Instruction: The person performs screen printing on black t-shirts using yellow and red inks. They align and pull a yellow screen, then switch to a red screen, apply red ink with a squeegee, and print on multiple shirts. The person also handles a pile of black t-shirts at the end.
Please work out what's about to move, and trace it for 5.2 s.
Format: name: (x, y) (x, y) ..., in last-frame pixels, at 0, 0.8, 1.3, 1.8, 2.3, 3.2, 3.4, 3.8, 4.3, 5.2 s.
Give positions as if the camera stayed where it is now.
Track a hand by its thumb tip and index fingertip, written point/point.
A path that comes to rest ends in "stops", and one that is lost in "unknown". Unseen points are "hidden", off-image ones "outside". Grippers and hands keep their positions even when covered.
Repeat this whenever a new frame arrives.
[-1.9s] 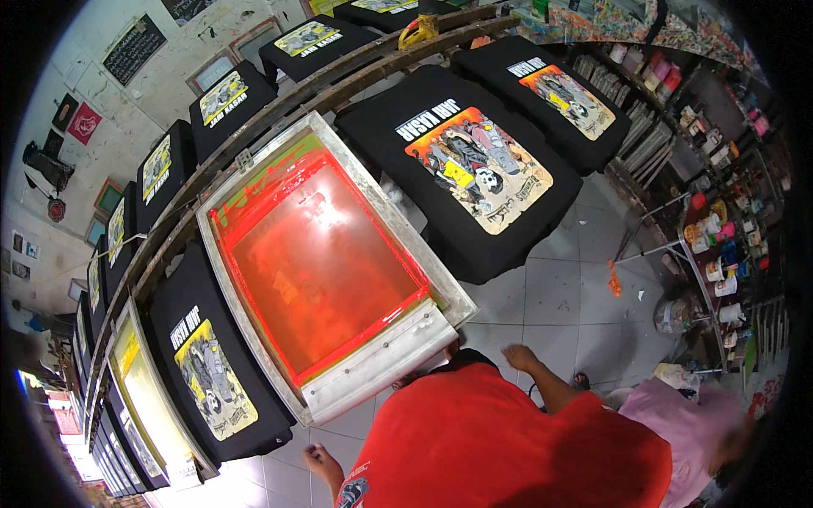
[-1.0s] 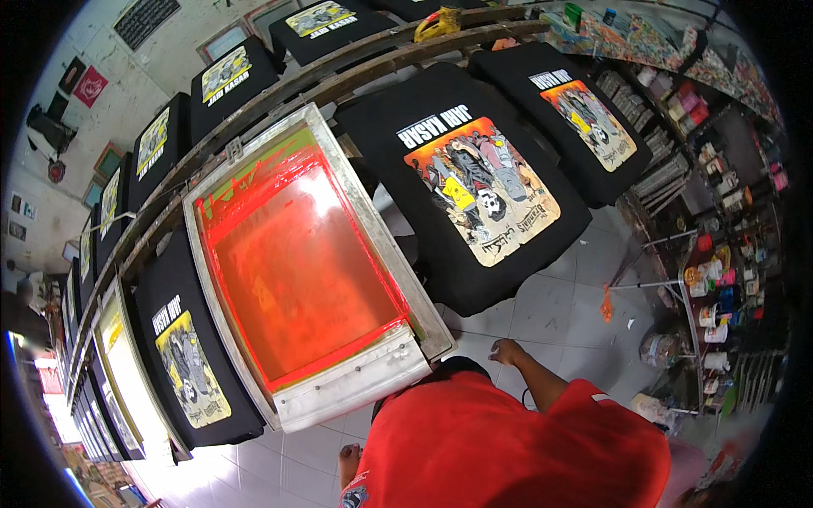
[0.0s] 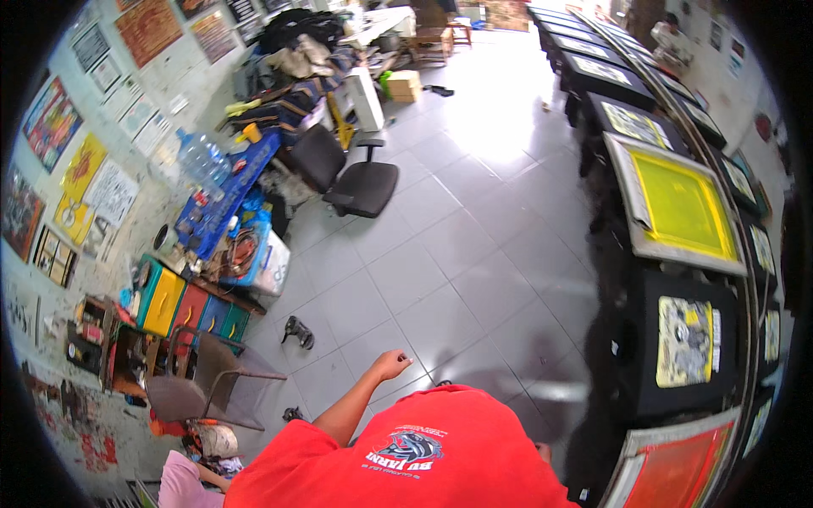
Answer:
black t-shirt with white lettering: (299, 28) (299, 28) (299, 28) (299, 28) (316, 36) (292, 44) (293, 42) (297, 30) (313, 34) (317, 30)
left hand: (414, 361)/(406, 362) (370, 313)/(370, 327) (371, 210)/(365, 218) (358, 58)/(356, 60) (330, 26)/(326, 27) (289, 12)/(285, 12) (293, 10)/(289, 10) (290, 14)/(287, 13) (276, 31)/(272, 32) (298, 30)/(298, 30)
right hand: (522, 452)/(528, 449) (496, 225)/(499, 227) (479, 158)/(483, 159) (501, 145)/(510, 148) (421, 65)/(423, 66) (357, 27)/(355, 26) (331, 20)/(328, 15) (322, 8)/(320, 5) (335, 5)/(332, 3) (332, 21)/(331, 21)

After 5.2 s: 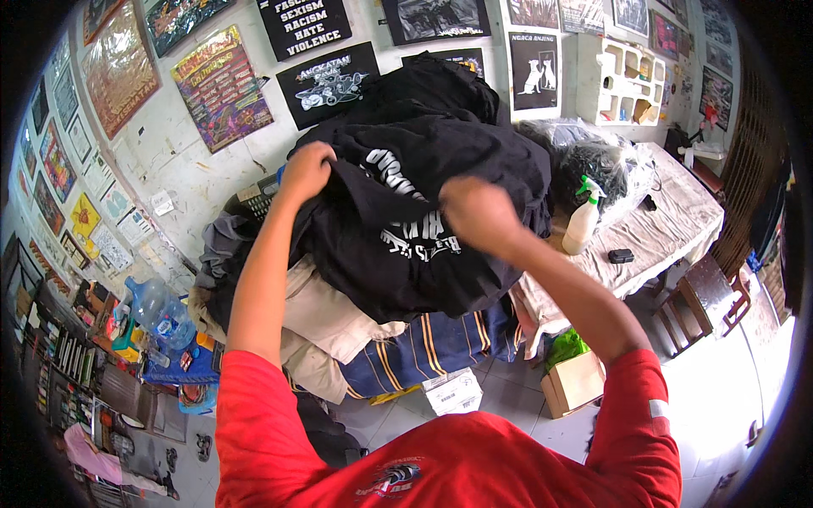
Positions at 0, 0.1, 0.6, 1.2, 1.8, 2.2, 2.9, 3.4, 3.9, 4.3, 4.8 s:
black t-shirt with white lettering: (406, 184) (389, 159) (389, 132) (336, 242) (282, 240) stops
black t-shirt with bold white print: hidden hidden hidden (486, 185) (486, 185) (488, 193) (482, 253) (473, 251) stops
crumpled black t-shirt: hidden hidden hidden hidden hidden (479, 105) (479, 105) (455, 114) (435, 127) (432, 133) (402, 133)
left hand: (322, 166)/(327, 159) (305, 138)/(309, 130) (252, 77)/(256, 74) (207, 229)/(211, 227) (459, 201)/(459, 159) (479, 205)/(486, 191) (379, 199)/(380, 183) (455, 87)/(439, 71) (431, 153)/(425, 148) (438, 89)/(411, 63) (365, 150)/(349, 148)
right hand: (453, 199)/(452, 195) (474, 119)/(475, 115) (447, 98)/(448, 73) (542, 239)/(542, 227) (543, 228)/(548, 217) (529, 198)/(530, 185) (461, 225)/(460, 216) (544, 239)/(545, 225) (509, 126)/(512, 114) (453, 132)/(447, 129) (486, 143)/(487, 126)

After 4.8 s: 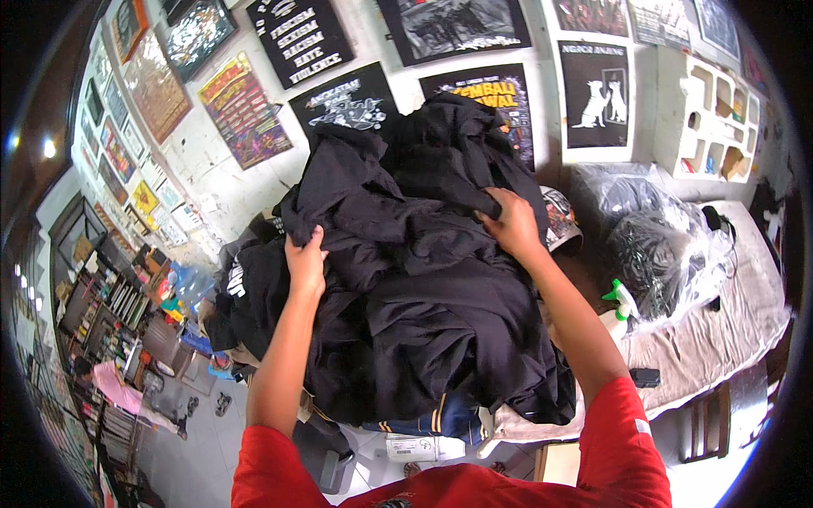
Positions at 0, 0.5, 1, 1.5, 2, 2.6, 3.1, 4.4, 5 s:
crumpled black t-shirt: (362, 203) (336, 228) (325, 250) (312, 260) (287, 261) (303, 278) hidden hidden hidden
bunch of black printed t-shirts: (464, 152) (464, 152) (464, 152) (414, 156) (324, 183) (412, 161) (461, 194) (357, 289) (361, 330)
left hand: (315, 225)/(306, 218) (320, 302)/(312, 294) (291, 252)/(273, 228) (283, 281)/(275, 283) (293, 281)/(281, 276) (278, 292)/(271, 289) (305, 319)/(292, 238) (265, 206)/(271, 200) (347, 373)/(353, 362)
right hand: (480, 215)/(487, 190) (408, 174)/(425, 139) (363, 268)/(356, 265) (469, 112)/(473, 108) (320, 256)/(304, 213) (421, 94)/(431, 77) (452, 124)/(456, 106) (442, 131)/(446, 111) (450, 357)/(420, 342)

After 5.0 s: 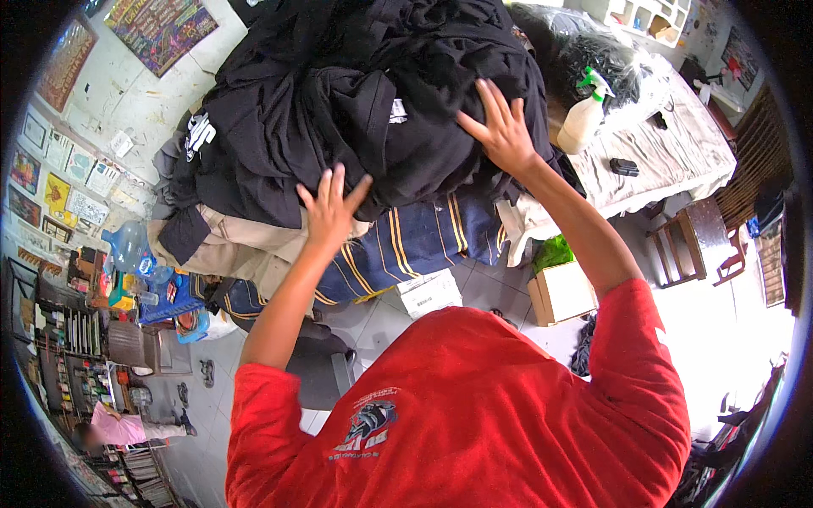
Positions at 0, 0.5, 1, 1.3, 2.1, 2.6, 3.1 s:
black t-shirt with white lettering: (203, 152) (203, 152) (203, 152) (203, 152) (262, 108) (223, 132) (170, 211)
bunch of black printed t-shirts: (387, 114) (373, 82) (381, 87) (328, 70) stops
left hand: (356, 206)/(366, 180) (253, 29)/(250, 21) (270, 62)/(268, 40) (324, 263)/(344, 189) outside (133, 99)/(134, 107) (116, 242)/(126, 242)
right hand: (481, 129)/(452, 112) outside (494, 226)/(512, 189) (497, 239)/(501, 226) (290, 181)/(266, 138) (185, 36)/(163, 28) (102, 153)/(90, 146)

